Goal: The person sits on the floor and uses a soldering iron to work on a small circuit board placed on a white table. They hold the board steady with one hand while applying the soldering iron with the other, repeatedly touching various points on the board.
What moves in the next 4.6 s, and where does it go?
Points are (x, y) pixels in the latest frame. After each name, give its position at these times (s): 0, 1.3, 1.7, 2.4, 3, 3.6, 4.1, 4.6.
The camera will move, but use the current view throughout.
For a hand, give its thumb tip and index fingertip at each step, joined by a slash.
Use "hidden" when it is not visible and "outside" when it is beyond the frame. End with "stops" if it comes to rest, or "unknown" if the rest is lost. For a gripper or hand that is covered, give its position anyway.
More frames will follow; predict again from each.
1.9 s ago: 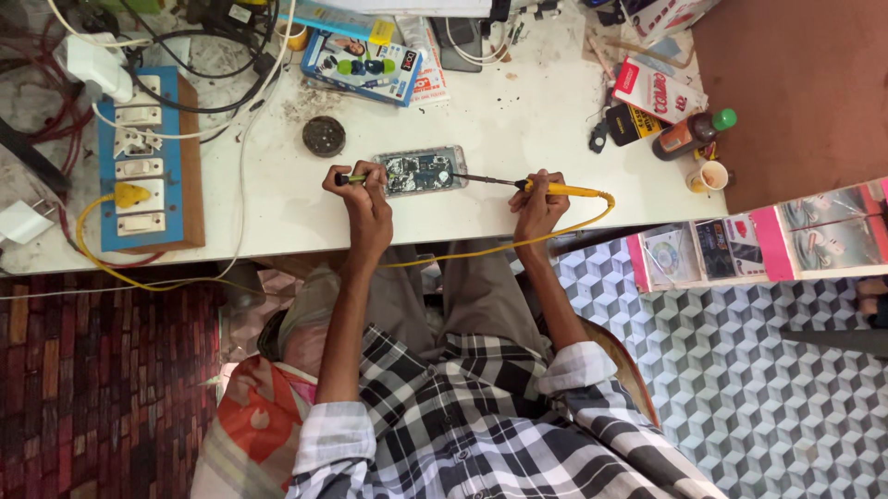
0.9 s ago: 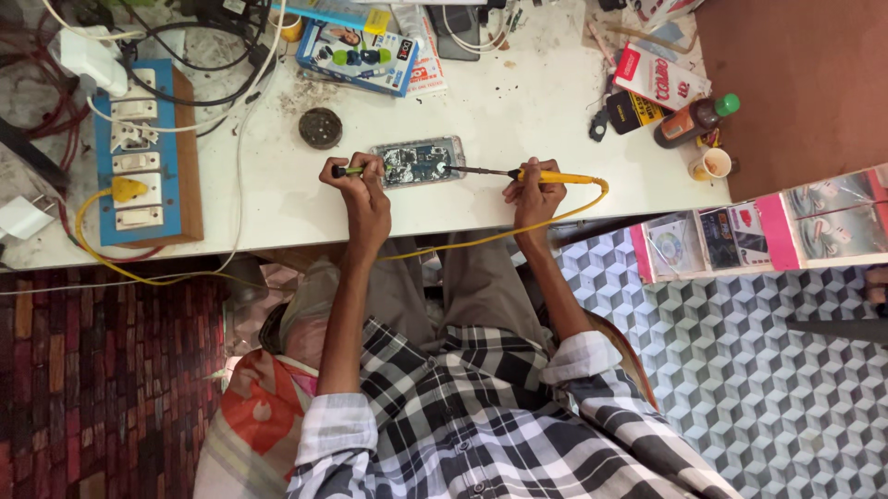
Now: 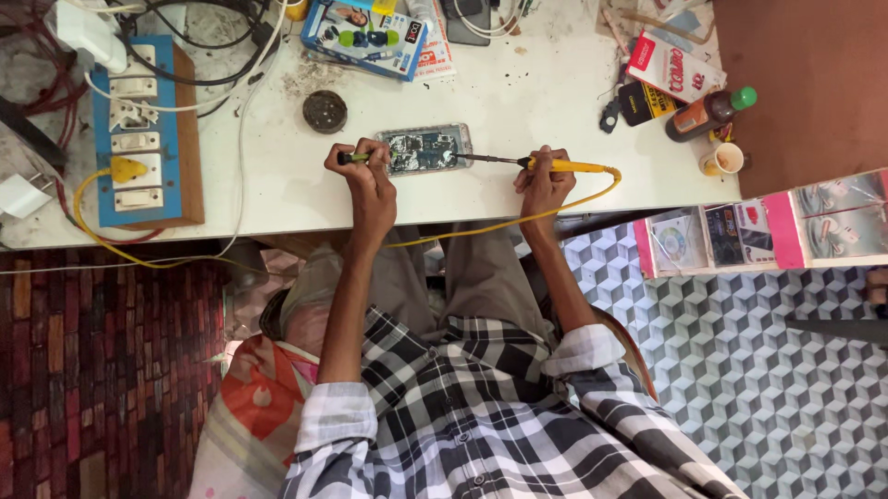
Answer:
left hand: (379, 151)/(360, 151) (379, 153)/(371, 159) (379, 156)/(363, 163) stops

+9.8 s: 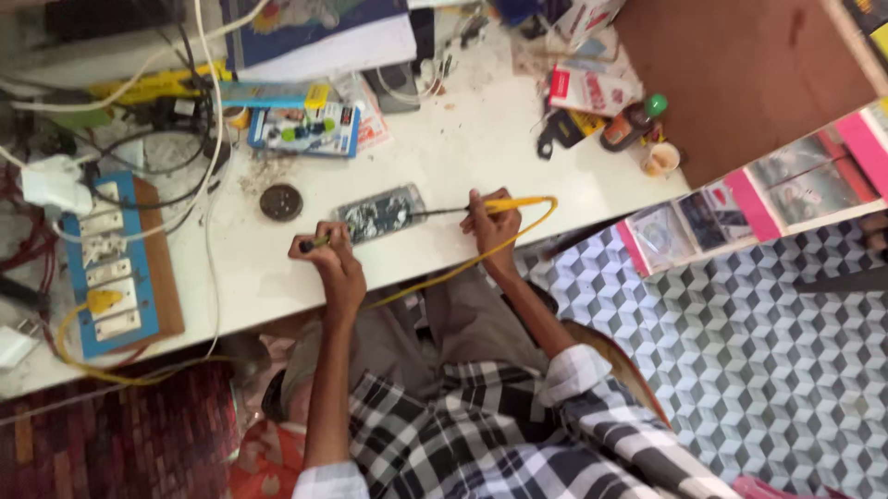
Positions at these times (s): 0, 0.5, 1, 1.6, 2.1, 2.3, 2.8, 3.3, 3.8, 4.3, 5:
left hand: (336, 230)/(323, 240) (337, 235)/(325, 244) (334, 233)/(323, 244) (331, 233)/(321, 243) (335, 237)/(323, 246) (343, 233)/(342, 241) (338, 235)/(330, 244) (331, 231)/(321, 243) stops

